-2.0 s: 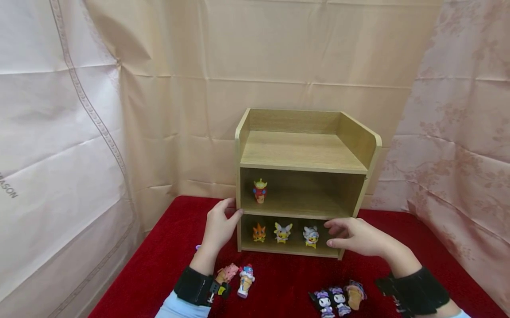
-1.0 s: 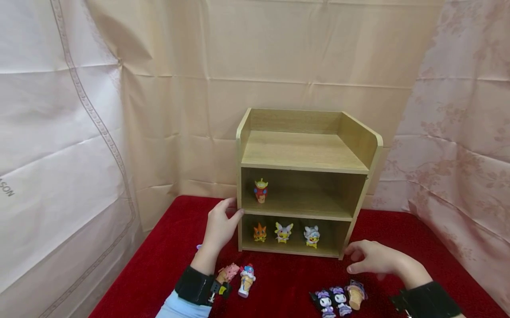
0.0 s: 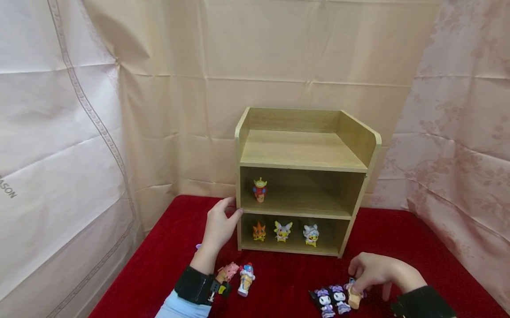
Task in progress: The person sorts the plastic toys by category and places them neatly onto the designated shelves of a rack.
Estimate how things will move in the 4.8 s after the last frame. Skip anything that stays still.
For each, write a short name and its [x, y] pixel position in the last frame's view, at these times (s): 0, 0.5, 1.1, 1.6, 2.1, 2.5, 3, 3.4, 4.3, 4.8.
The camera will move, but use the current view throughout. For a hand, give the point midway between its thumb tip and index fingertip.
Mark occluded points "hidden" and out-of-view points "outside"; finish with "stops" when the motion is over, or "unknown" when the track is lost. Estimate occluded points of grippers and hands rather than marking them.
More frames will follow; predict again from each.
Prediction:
blue and pink Stitch ice cream cone toy: [355, 294] [354, 295] [354, 293] [351, 279] [347, 267] [341, 259] [337, 249] [331, 238] [322, 216] [312, 204]
right hand: [353, 283] [351, 287] [351, 285] [347, 273] [341, 262] [337, 254] [334, 245] [330, 234] [322, 213] [313, 201]

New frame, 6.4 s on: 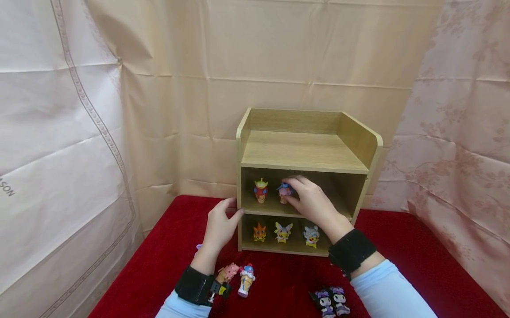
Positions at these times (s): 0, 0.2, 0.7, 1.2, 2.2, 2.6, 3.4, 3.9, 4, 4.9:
left hand: [242, 205] [242, 205] [242, 205] [242, 205] [242, 205] [242, 205] [238, 199] [240, 201] [241, 202] [237, 226]
right hand: [283, 190] [282, 190] [279, 189] [278, 189] [280, 188] [284, 187] [334, 195] [371, 198] [373, 198] [356, 200]

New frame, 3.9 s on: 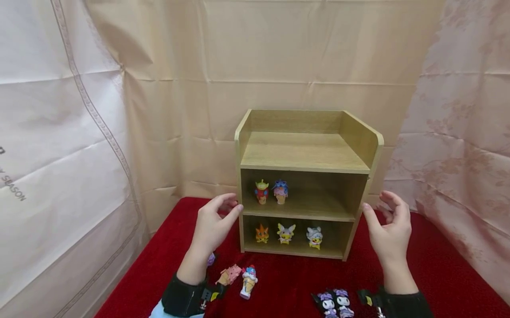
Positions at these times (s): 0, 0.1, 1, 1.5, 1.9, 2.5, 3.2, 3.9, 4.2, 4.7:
pink ice cream cone toy: [229, 276] [229, 276] [229, 276] [229, 276] [229, 276] [229, 276] [231, 279] [231, 281] [229, 278] [239, 260]
left hand: [240, 202] [240, 204] [238, 228] [237, 243] [237, 257] [236, 272] [239, 275] [236, 281] [235, 278] [244, 259]
right hand: [373, 198] [375, 199] [359, 200] [354, 203] stops

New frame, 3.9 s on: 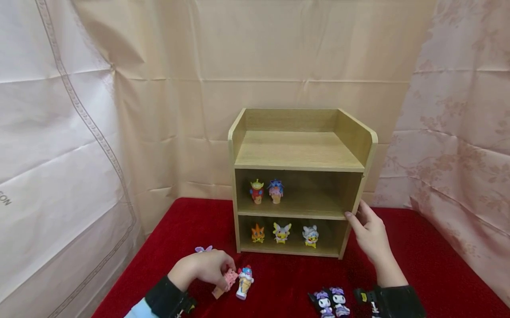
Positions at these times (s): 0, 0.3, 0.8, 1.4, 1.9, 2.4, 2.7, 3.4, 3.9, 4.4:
pink ice cream cone toy: [226, 283] [225, 280] [234, 261] [255, 240] [266, 223] [275, 212] [280, 211] [290, 203] [294, 200] [299, 196]
left hand: [232, 282] [231, 279] [240, 260] [259, 240] [270, 221] [279, 209] [284, 209] [294, 202] [298, 197] [303, 193]

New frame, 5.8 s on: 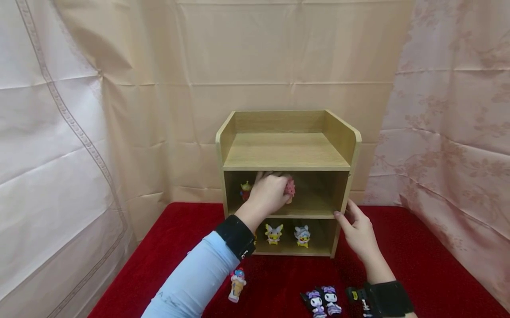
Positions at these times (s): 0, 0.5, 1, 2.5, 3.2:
left hand: [291, 189] [289, 189] [290, 190] [287, 196] [273, 209]

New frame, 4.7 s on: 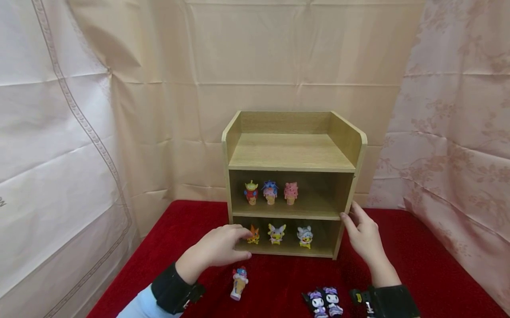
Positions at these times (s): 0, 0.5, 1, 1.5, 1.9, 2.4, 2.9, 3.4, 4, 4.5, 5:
white and blue ice cream cone toy with red top: [239, 283] [239, 283] [239, 283] [239, 284] [240, 283] [240, 283] [240, 282] [241, 276] [250, 261] [258, 252] [262, 244]
left hand: [253, 248] [250, 260] [248, 269] [247, 275] [246, 277] [248, 278] [248, 279] [250, 273] [258, 258] [265, 248] [268, 241]

